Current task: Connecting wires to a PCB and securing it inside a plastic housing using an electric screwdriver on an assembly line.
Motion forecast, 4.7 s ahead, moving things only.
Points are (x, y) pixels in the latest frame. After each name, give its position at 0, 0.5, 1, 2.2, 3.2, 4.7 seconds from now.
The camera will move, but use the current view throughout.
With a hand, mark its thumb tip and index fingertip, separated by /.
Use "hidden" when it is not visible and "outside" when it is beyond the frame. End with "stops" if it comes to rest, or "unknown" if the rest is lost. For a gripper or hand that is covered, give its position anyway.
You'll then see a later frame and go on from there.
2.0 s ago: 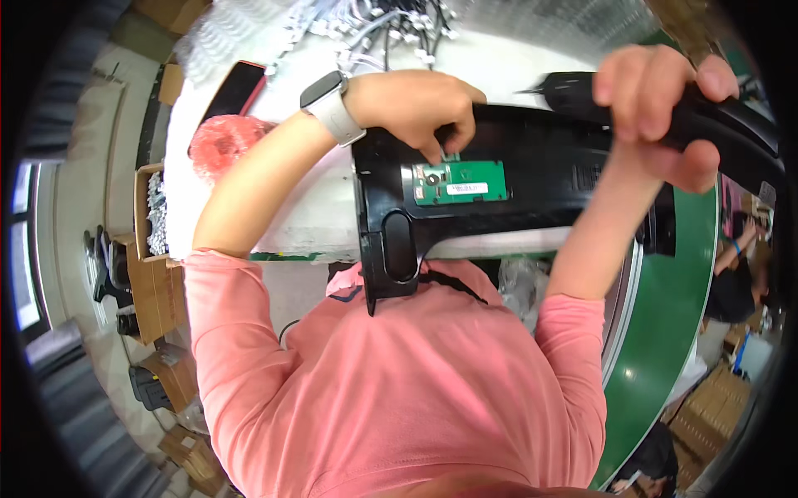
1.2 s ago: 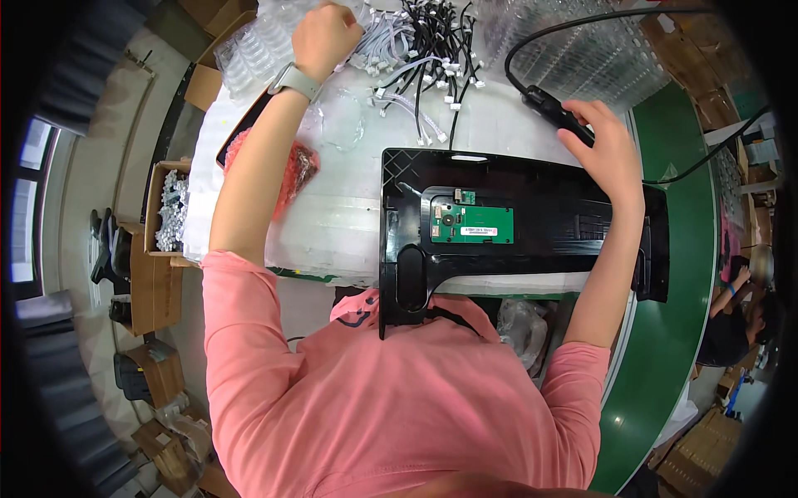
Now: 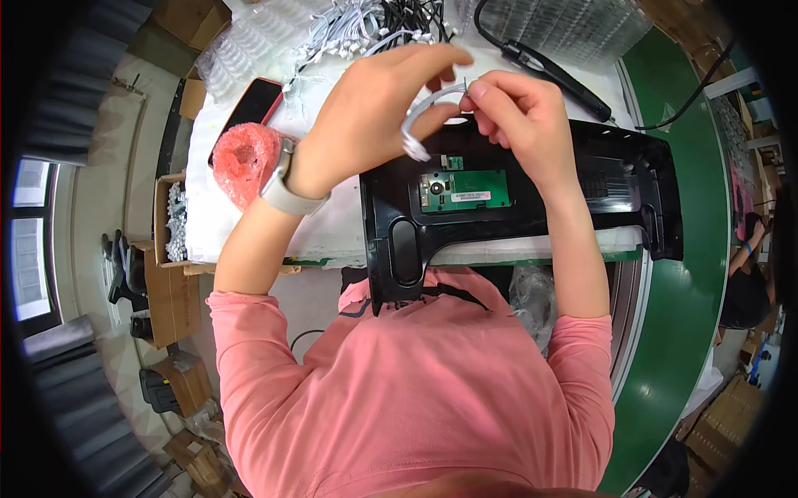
black plastic housing with green PCB: (517, 187) (522, 183) (505, 182) (501, 187) (495, 189) (487, 198)
short white ribbon cable: (421, 110) (434, 169) (425, 172) (437, 164) stops
left hand: (447, 101)/(469, 62) (415, 155)/(424, 148) (396, 172)/(396, 170) (424, 114)/(422, 101) (442, 125)/(428, 123) (443, 124)/(430, 118)
right hand: (472, 85)/(462, 106) (458, 159)/(464, 163) (494, 163)/(502, 162) (461, 165)/(458, 156) (480, 188)/(487, 183) (502, 225)/(500, 216)

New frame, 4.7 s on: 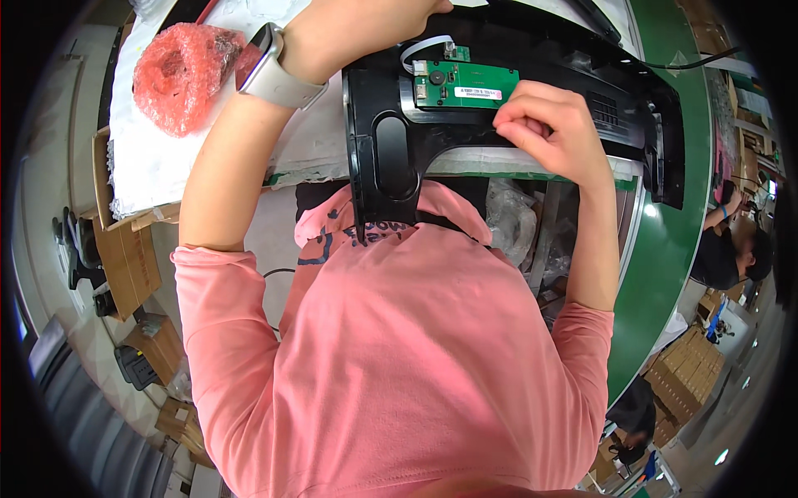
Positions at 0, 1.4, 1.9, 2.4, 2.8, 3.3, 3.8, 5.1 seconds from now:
black plastic housing with green PCB: (517, 87) (681, 300) (679, 328) stops
black plastic housing with green PCB: hidden hidden hidden (716, 173) (684, 184) (735, 239) (490, 97) (509, 100)
left hand: (437, 5)/outside (670, 301)/(670, 260) (519, 70)/(546, 24) (194, 86)/(195, 65) (192, 89)/(185, 83) (186, 12)/(185, 12) outside outside
right hand: (502, 132)/(501, 121) (479, 266)/(469, 242) (489, 240)/(475, 224) (676, 139)/(681, 133) (697, 213)/(694, 218) (725, 249)/(729, 243) (579, 61)/(570, 35) unknown

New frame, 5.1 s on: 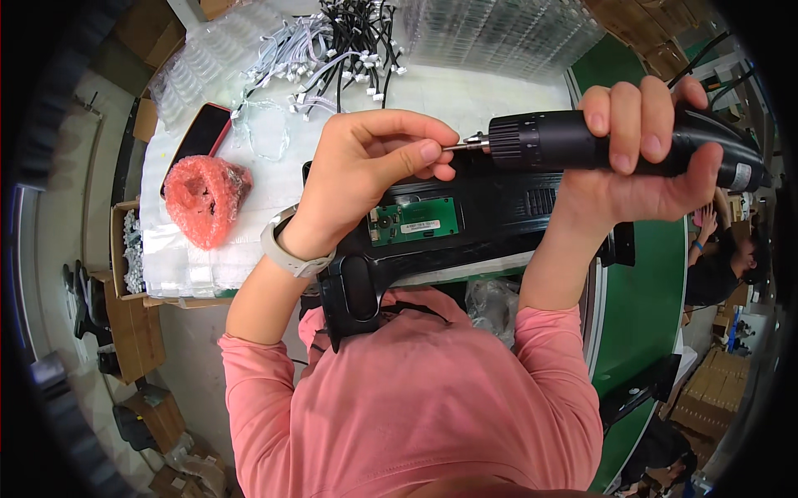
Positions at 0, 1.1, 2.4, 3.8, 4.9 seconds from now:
black electric screwdriver: (611, 141) (677, 301) (588, 266) (410, 173) (545, 56)
small green circuit board: hidden hidden (408, 123) hidden (390, 203)
left hand: (436, 148)/(448, 138) outside (398, 127)/(397, 117) (424, 176)/(463, 161) (374, 154)/(387, 139)
right hand: (721, 182)/(701, 96) (668, 323)/(679, 273) (650, 325)/(658, 239) (378, 193)/(388, 137) (506, 97)/(505, 54)

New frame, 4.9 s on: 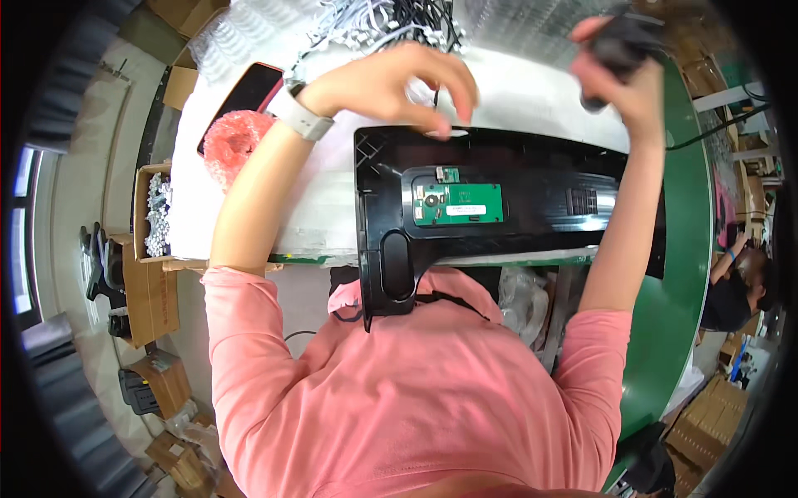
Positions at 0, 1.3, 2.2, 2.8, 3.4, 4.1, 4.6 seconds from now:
black electric screwdriver: (617, 52) (573, 96) stops
black plastic housing with green PCB: (505, 197) (505, 197) (498, 195) (485, 197) (503, 192) (509, 199) (511, 193)
short white ribbon cable: hidden (454, 43) (421, 193) (419, 203) (438, 187) (428, 182) (421, 179)
left hand: (442, 121)/(455, 108) (447, 29)/(447, 25) (385, 173)/(399, 172) (394, 181)/(399, 180) (422, 182)/(432, 175) (442, 163)/(441, 156) (425, 95)/(421, 98)
right hand: (577, 83)/(575, 44) (497, 65)/(474, 62) (493, 182)/(499, 172) (490, 179)/(499, 170) (501, 182)/(503, 168) (464, 179)/(466, 164) (466, 169)/(467, 159)

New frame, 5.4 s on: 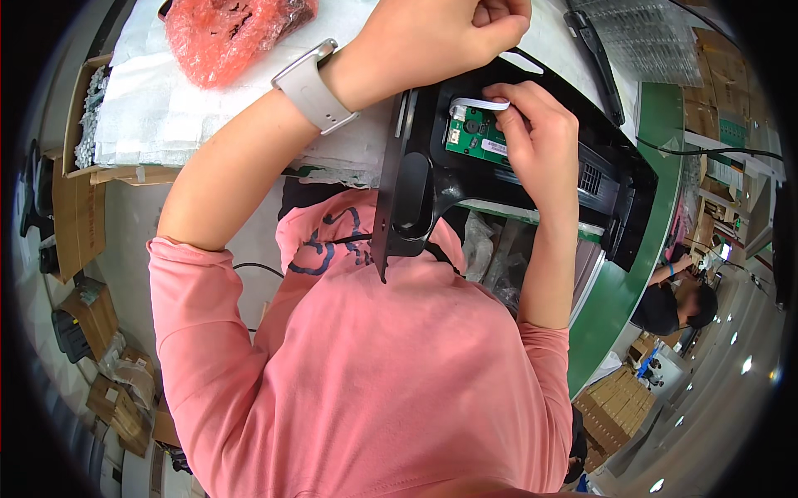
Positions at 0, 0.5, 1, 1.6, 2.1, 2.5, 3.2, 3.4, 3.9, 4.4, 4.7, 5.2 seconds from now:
black plastic housing with green PCB: (517, 143) (526, 150) (548, 157) (550, 166) (552, 168) (548, 158) (569, 169) (616, 207) (611, 336) stops
short white ribbon cable: (474, 103) (481, 98) (475, 85) (475, 85) (475, 85) (475, 85) (475, 85) (475, 85) hidden hidden hidden hidden
left hand: (521, 21)/(512, 20) (505, 45)/(507, 34) (493, 42)/(496, 33) (490, 41)/(494, 28) (492, 42)/(497, 28) (494, 41)/(496, 30) (437, 75)/(446, 33) (559, 119)/(548, 70) (599, 304)/(610, 270) (531, 143)/(539, 137) (511, 135)/(521, 128) (494, 144)/(514, 135)
right hand: (504, 105)/(492, 89) (503, 103)/(497, 91) (516, 166)/(524, 160) (506, 256)/(516, 272) (524, 190)/(526, 180) (511, 171)/(516, 166) (549, 276)/(557, 250) (516, 394)/(512, 387) (588, 441)/(587, 447) (572, 262)/(574, 269) (525, 40)/(519, 29) (487, 52)/(483, 43)

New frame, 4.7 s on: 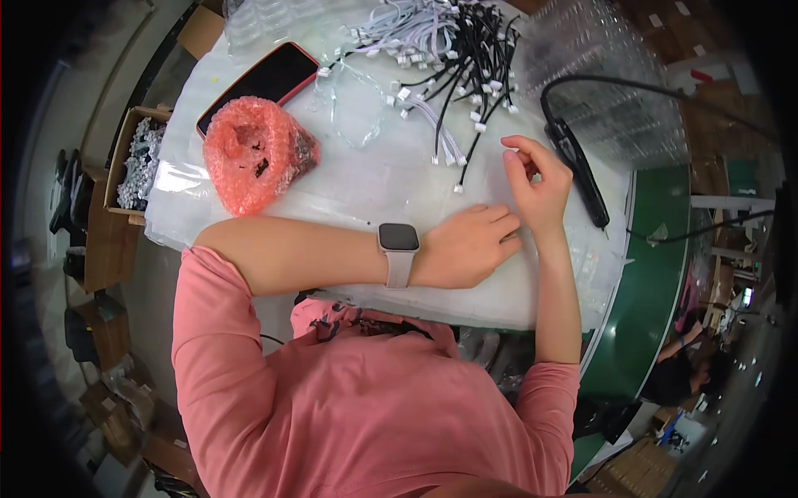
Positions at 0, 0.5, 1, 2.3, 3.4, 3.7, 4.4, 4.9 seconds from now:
black electric screwdriver: (580, 172) (580, 172) (580, 172) (580, 172) (580, 172) (580, 172) (580, 172) (574, 156)
black plastic housing with green PCB: hidden hidden hidden (715, 351) (641, 353) (667, 392) (499, 248) (505, 248)
left hand: (490, 255)/(499, 248) (473, 264)/(490, 256) (475, 259)/(489, 252) (476, 254)/(488, 248) (478, 251)/(494, 246) (365, 168)/(374, 155) (264, 154)/(266, 141) (265, 153)/(260, 143)
right hand: (503, 164)/(498, 155) (472, 176)/(469, 167) (476, 171)/(469, 162) (475, 165)/(468, 154) (632, 375)/(631, 372) (672, 398)/(679, 389) (569, 210)/(566, 195) (567, 173)/(573, 133)

